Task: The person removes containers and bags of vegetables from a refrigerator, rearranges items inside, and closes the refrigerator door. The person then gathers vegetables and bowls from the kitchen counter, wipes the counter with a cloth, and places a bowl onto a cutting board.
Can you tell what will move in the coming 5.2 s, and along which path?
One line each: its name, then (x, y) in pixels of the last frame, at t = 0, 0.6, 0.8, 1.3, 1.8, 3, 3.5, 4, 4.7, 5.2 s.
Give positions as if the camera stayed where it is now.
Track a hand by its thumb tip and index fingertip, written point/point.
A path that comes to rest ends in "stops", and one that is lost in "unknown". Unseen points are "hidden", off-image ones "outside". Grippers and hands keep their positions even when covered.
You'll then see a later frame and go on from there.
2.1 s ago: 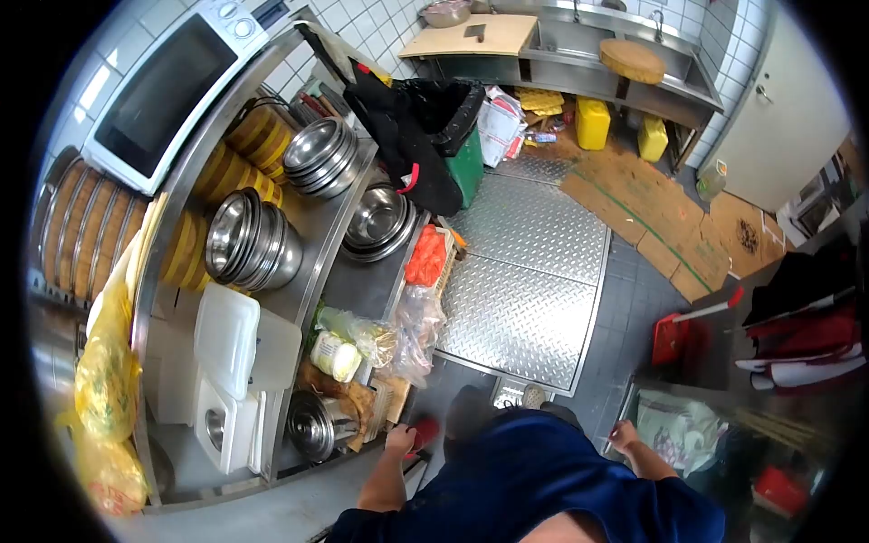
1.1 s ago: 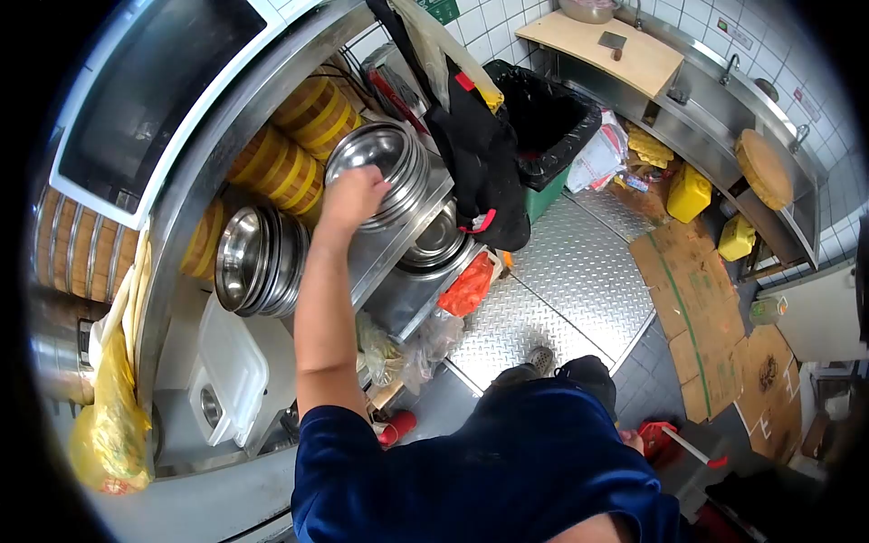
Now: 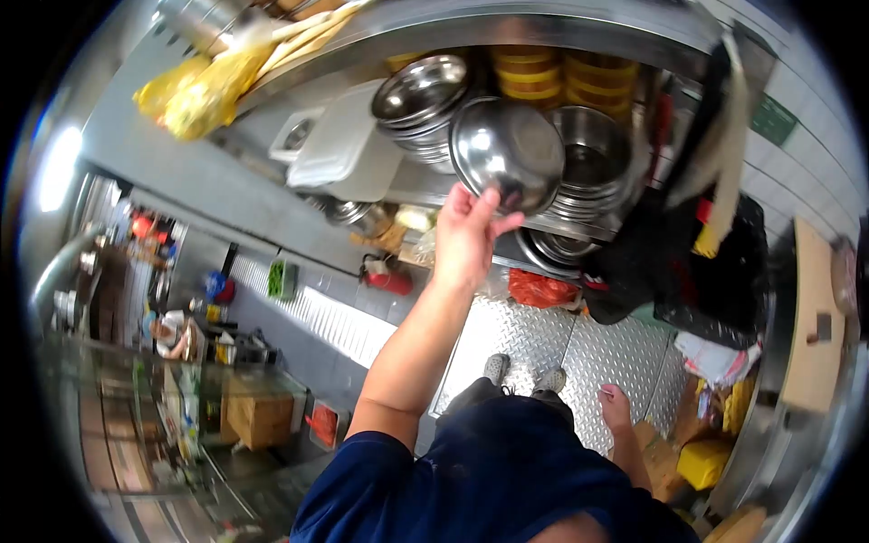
small stainless steel bowl: (506, 155) (374, 454) (378, 469) (330, 437) (275, 412) (196, 285) (193, 265) (198, 220) (198, 200) (198, 200)
left hand: (494, 193)/(491, 192) (378, 464)/(377, 462) (376, 475)/(377, 475) (332, 446)/(334, 446) (280, 421)/(281, 423) (194, 291)/(194, 292) (191, 270)/(191, 270) (191, 227)/(191, 225) (213, 268)/(214, 267) (231, 299)/(232, 301)
right hand: (599, 394)/(603, 387) (522, 364)/(528, 357) (463, 361)/(470, 353) (407, 328)/(412, 326) (294, 292)/(299, 289) (228, 261)/(231, 256) (226, 258)/(230, 257) (216, 288)/(219, 290) (211, 286)/(214, 291) (231, 263)/(233, 264)

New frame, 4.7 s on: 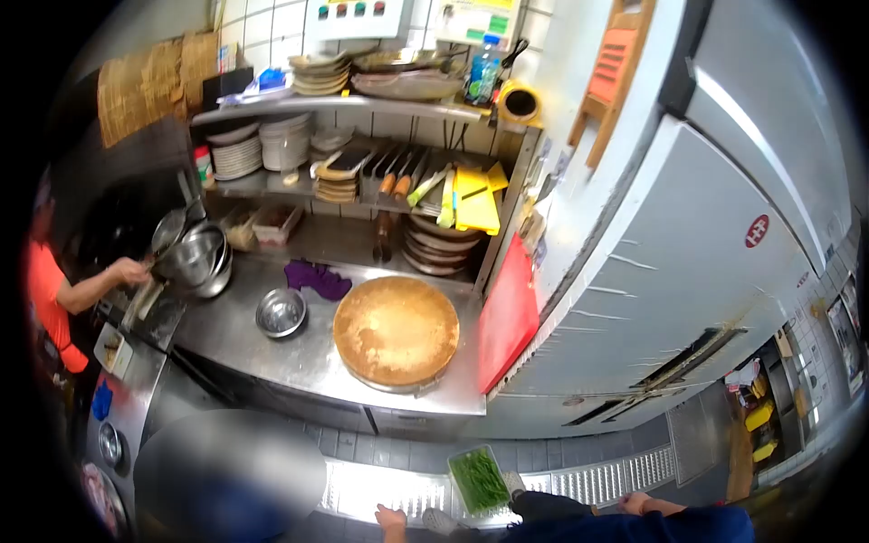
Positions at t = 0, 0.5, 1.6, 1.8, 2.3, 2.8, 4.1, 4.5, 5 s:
plastic tub of green peppers: (479, 481) (479, 481) (456, 478) (456, 490) (433, 525) (389, 517) (454, 315) stops
round wooden cutting board: (395, 330) (395, 330) (395, 330) (395, 330) (395, 330) (401, 324) (358, 306) stops
left hand: (398, 510)/(377, 506) outside (463, 510)/(462, 508) (466, 523)/(464, 521) outside outside (446, 380)/(447, 381) (357, 541)/(361, 541) (289, 528)/(291, 526)
right hand: (618, 503)/(623, 505) (575, 463)/(580, 461) (464, 461)/(462, 460) (463, 468)/(462, 467) (457, 461)/(453, 451) (440, 339)/(450, 334) (460, 394)/(454, 357) (383, 324)/(385, 305) (373, 280)/(373, 280)

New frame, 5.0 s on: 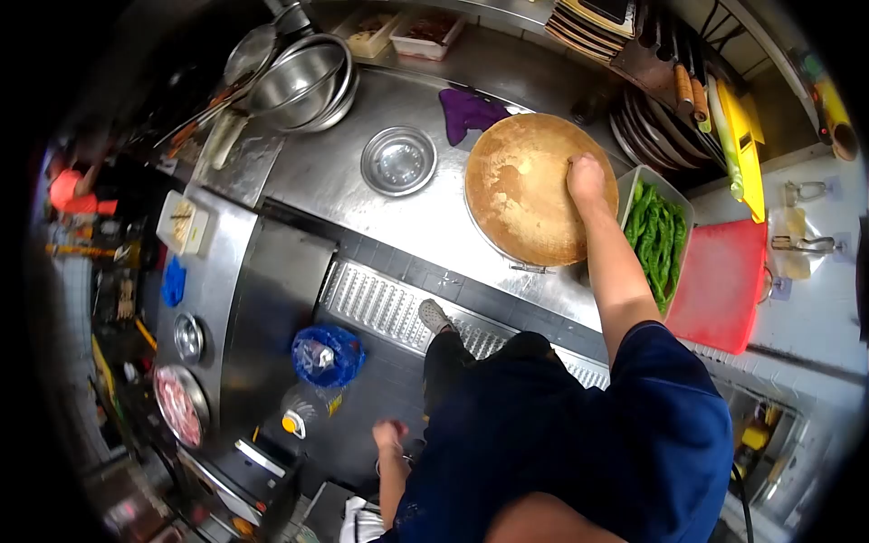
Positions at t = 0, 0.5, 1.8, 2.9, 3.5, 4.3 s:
small stainless steel bowl: (399, 160) (399, 160) (283, 258) (261, 296) (248, 287) (468, 176)
purple and gray cloth: (468, 111) (468, 111) (468, 111) (388, 122) (402, 185) (383, 92)
left hand: (392, 420)/(394, 418) (345, 308)/(345, 304) (277, 291)/(271, 289) (261, 330)/(257, 324) (249, 323)/(245, 316) (433, 197)/(428, 182)
right hand: (574, 163)/(572, 162) (563, 163)/(563, 159) (372, 226)/(371, 219) (412, 117)/(416, 101) (412, 199)/(405, 186) (512, 175)/(532, 136)

